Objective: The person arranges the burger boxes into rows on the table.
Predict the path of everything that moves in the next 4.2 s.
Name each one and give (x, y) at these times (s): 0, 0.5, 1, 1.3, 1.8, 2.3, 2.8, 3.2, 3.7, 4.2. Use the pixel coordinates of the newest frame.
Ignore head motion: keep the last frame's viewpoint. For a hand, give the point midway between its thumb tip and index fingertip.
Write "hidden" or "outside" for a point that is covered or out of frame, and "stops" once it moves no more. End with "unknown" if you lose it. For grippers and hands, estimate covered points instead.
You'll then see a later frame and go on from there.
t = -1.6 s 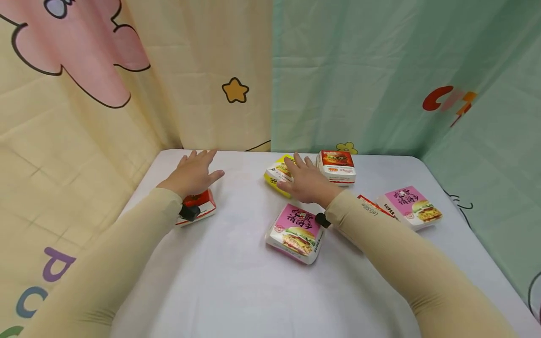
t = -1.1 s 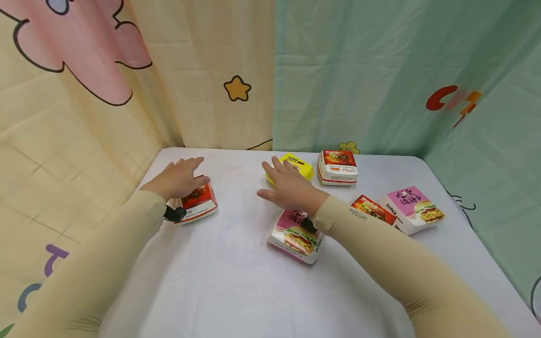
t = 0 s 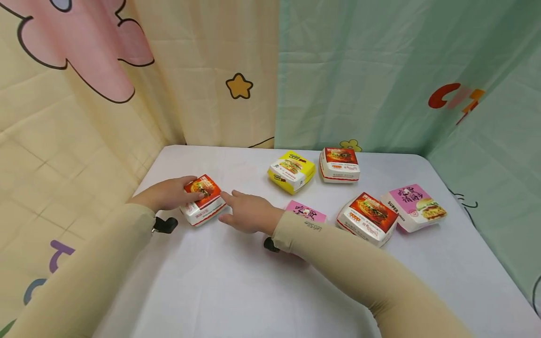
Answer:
red and white burger box: (203, 200) (211, 204) (221, 203) (223, 205) (224, 205) stops
left hand: (198, 188) (205, 191) (212, 195) (215, 196) (216, 197) (216, 197) (216, 197) (216, 197) (216, 199) (217, 201)
right hand: (217, 207) (224, 205) (230, 202) stops

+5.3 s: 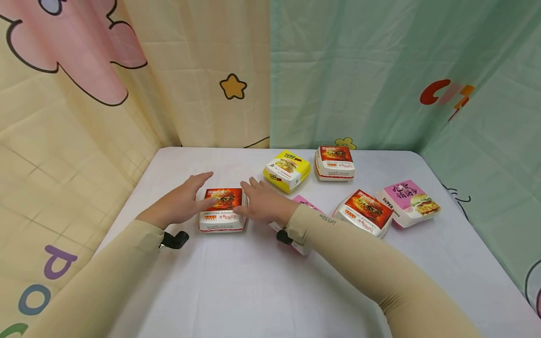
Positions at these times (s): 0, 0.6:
left hand: (212, 187) (223, 175)
right hand: (234, 197) (243, 182)

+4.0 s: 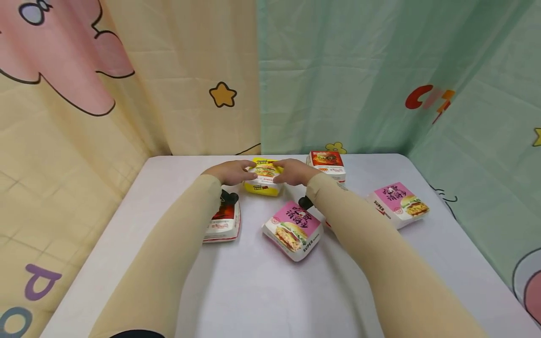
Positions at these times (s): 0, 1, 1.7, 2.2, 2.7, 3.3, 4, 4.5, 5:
yellow burger box: (264, 177) (245, 176) (232, 177) (226, 179) stops
left hand: (255, 172) (237, 171) (223, 171) (214, 175) (208, 177) stops
right hand: (270, 173) (253, 170) (240, 172) (232, 174) (229, 175) stops

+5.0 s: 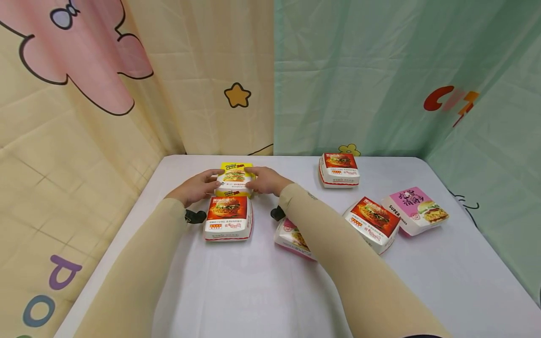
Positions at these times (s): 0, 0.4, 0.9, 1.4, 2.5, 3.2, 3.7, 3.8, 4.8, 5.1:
left hand: (220, 178) (220, 178) (220, 178) (220, 178) (220, 178) (220, 178) (218, 175) (216, 174) (250, 163) (274, 184)
right hand: (242, 177) (242, 177) (242, 178) (242, 178) (242, 177) (242, 176) (243, 175) (244, 174) (282, 162) (298, 186)

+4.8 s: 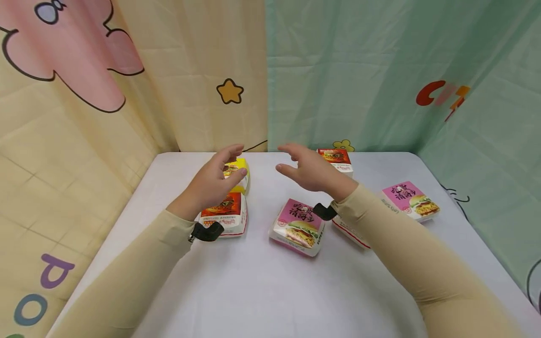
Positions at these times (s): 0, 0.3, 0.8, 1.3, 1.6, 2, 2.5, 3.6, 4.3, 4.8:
pink burger box: (298, 227) (298, 227) (299, 227) (295, 223) (294, 223) (293, 221) (289, 218) (285, 207) (283, 197) (281, 189)
left hand: (243, 159) (267, 181) (287, 210) (287, 212) (286, 212) (284, 211) (280, 208) (275, 200) (273, 191) (269, 185)
right hand: (275, 158) (291, 182) (308, 223) (298, 218) (297, 217) (297, 218) (293, 216) (291, 206) (288, 195) (286, 188)

